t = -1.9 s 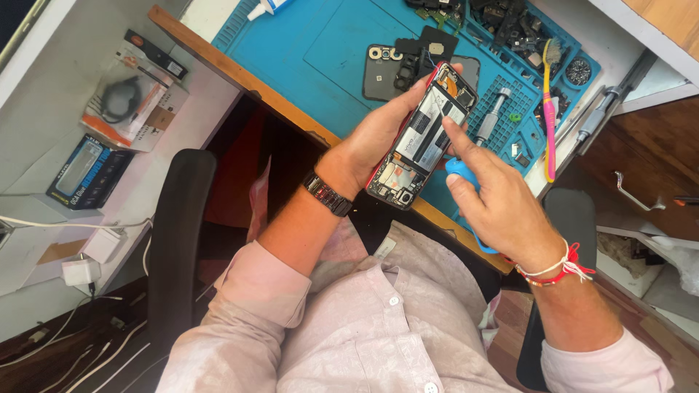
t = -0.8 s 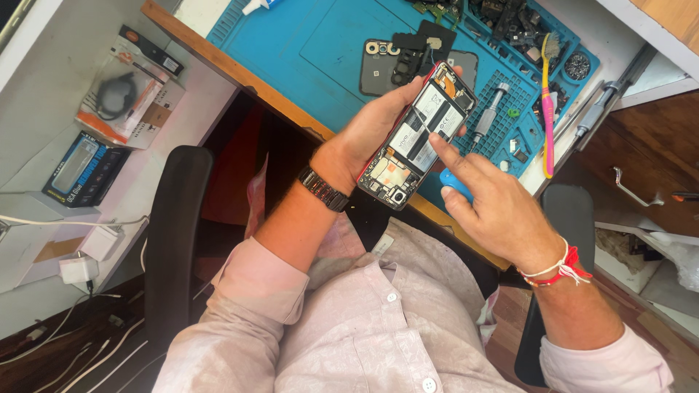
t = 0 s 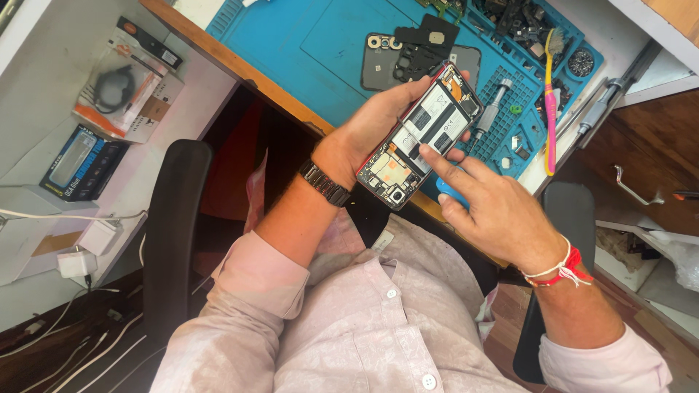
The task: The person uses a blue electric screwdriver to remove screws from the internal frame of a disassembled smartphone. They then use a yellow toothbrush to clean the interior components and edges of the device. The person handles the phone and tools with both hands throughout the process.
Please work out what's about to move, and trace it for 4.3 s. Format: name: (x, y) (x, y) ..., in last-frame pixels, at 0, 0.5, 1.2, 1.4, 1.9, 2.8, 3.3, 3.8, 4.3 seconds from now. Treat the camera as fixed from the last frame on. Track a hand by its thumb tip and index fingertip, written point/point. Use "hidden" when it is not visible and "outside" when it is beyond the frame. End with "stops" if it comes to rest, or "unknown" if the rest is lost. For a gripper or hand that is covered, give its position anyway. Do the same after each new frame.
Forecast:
blue electric screwdriver: (454, 193) (452, 194) (432, 214) (429, 216) (430, 215) (429, 216) (431, 216) (433, 220) (496, 235)
left hand: (427, 76)/(467, 98) (429, 79)/(466, 93) (421, 71)/(466, 82) (427, 73)/(469, 109) (433, 76)/(467, 118) (433, 78)/(470, 120) (431, 82)/(471, 110) (437, 83)/(473, 124) (429, 77)/(476, 91)
right hand: (445, 200)/(424, 147) (443, 201)/(424, 145) (421, 233)/(394, 181) (417, 234)/(388, 185) (420, 236)/(390, 185) (417, 236)/(387, 186) (421, 235)/(394, 183) (425, 241)/(392, 191) (483, 241)/(479, 185)

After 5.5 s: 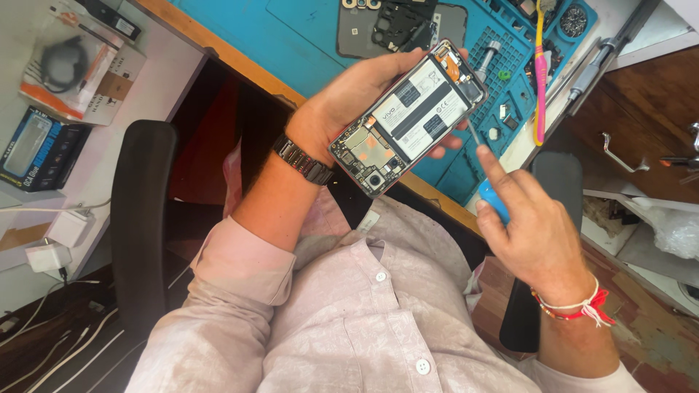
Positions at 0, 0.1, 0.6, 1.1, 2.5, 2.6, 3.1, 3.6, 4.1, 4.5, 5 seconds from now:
blue electric screwdriver: (494, 200) (505, 196) (495, 199) (487, 207) (487, 210) (482, 213) (479, 214) (460, 233) (455, 235) (450, 238) (442, 244)
left hand: (418, 48)/(467, 63) (422, 50)/(469, 63) (418, 52)/(467, 66) (420, 55)/(466, 67) (421, 60)/(463, 73) (424, 58)/(466, 83) (420, 56)/(461, 91) (413, 49)/(460, 79) (414, 51)/(460, 89) (414, 52)/(460, 100) (417, 52)/(461, 100)
right hand: (481, 206)/(483, 148) (489, 199)/(494, 141) (482, 205)/(482, 148) (474, 212)/(469, 159) (474, 217)/(466, 163) (472, 221)/(461, 169) (468, 222)/(458, 166) (447, 246)/(433, 190) (445, 248)/(427, 193) (441, 252)/(421, 201) (434, 260)/(407, 211)

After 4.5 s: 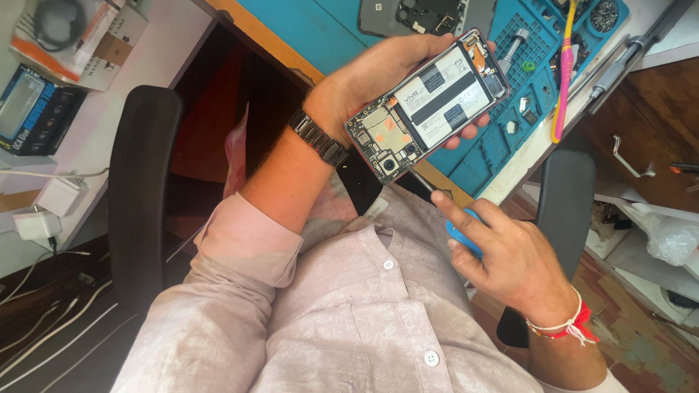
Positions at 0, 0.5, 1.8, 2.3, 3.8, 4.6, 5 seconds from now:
opened red smartphone: (427, 106) (428, 106) (423, 114) (414, 121) (413, 122) (413, 126) (410, 148)
blue electric screwdriver: (465, 233) (457, 238) (522, 208) (531, 204) (518, 187) (520, 178) (514, 194)
left hand: (449, 35)/(492, 91) (452, 35)/(492, 90) (447, 46)/(503, 56) (445, 48)/(493, 71) (447, 51)/(490, 74) (449, 56)/(494, 78) (469, 57)/(477, 71)
right hand: (453, 246)/(438, 192) (447, 253)/(424, 202) (507, 213)/(518, 156) (517, 211)/(521, 153) (501, 194)/(511, 128) (505, 185)/(519, 115) (501, 184)/(532, 110)

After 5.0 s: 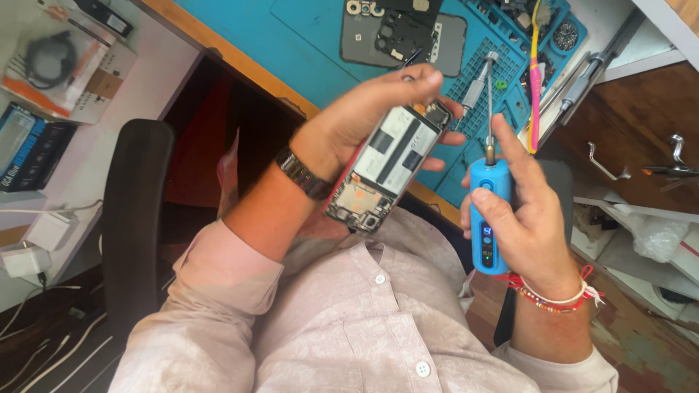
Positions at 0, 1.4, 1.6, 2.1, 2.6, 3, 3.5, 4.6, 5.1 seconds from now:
opened red smartphone: (389, 164) (396, 146) (397, 191) (384, 192) (383, 163) (379, 168) (380, 169) (390, 161) (397, 161)
blue electric screwdriver: (490, 202) (554, 272) (613, 258) (597, 236) (494, 220) (494, 219) (482, 197) (467, 223) (440, 221)
thin black adhesive strip: (412, 59) (314, 49) (357, 98) (358, 88) (359, 80) stops
left hand: (436, 77)/(447, 88) (402, 58)/(416, 66) (456, 115)/(455, 131) (463, 114)/(456, 156) (425, 64)/(462, 121) (429, 72)/(463, 133) (422, 59)/(465, 140) (409, 48)/(446, 117) (385, 50)/(430, 107)
right hand: (477, 193)/(500, 122) (575, 274)/(539, 181) (643, 258)/(617, 160) (607, 237)/(612, 151) (479, 229)/(477, 166) (481, 230)/(472, 166) (467, 208)/(458, 142) (455, 209)/(449, 146) (431, 197)/(421, 137)

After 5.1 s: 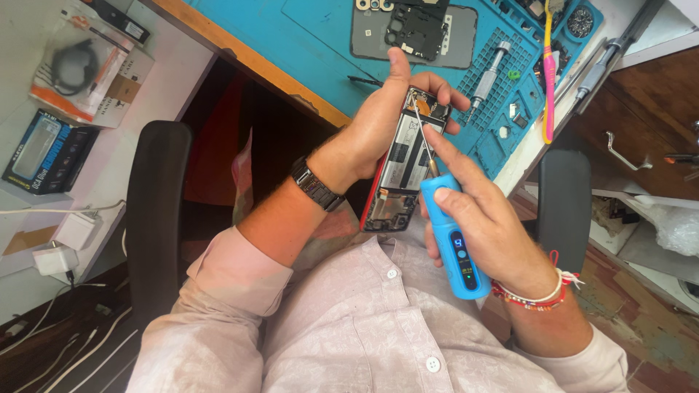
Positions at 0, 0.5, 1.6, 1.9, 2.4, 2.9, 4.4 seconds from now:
opened red smartphone: (405, 159) (412, 161) (405, 133) (404, 130) (402, 132) (396, 142) (394, 146)
blue electric screwdriver: (449, 221) (440, 224) (441, 267) (438, 268) (438, 278) (468, 247) (475, 249)
left hand: (392, 48)/(438, 104) (385, 49)/(435, 103) (371, 16)/(421, 68) (372, 16)/(423, 67) (387, 20)/(429, 71) (408, 23)/(443, 90) (421, 34)/(446, 95)
right hand: (439, 196)/(429, 135) (434, 197)/(422, 135) (425, 256)/(400, 197) (422, 253)/(400, 195) (425, 284)/(387, 221) (467, 270)/(408, 227) (472, 277)/(415, 230)

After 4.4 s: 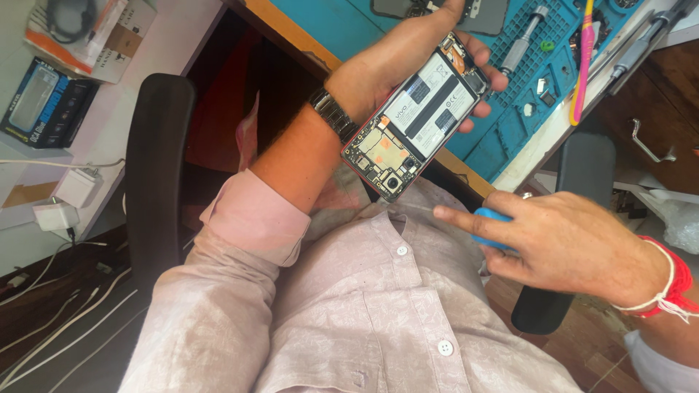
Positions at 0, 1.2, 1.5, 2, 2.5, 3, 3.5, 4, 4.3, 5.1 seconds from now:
opened red smartphone: (416, 116) (412, 125) (410, 125) (411, 127) (412, 128) (412, 126) (408, 125) (419, 110) (420, 75) (418, 72)
blue electric screwdriver: (494, 229) (484, 190) (478, 185) (471, 184) (468, 185) (463, 189) (481, 181) (525, 204) (480, 238) (484, 231)
left hand: outside/(479, 61) (483, 8)/(485, 91) (488, 8)/(485, 92) (490, 13)/(487, 96) (490, 14)/(487, 98) (491, 12)/(487, 95) (488, 11)/(483, 95) outside/(490, 54) outside outside
right hand: (488, 258)/(432, 207) (490, 233)/(410, 193) (492, 214)/(408, 188) (489, 214)/(402, 185) (487, 213)/(399, 188) (480, 230)/(394, 196) (496, 207)/(419, 186) (506, 221)/(469, 158) (467, 225)/(475, 161) (471, 208)/(471, 146)

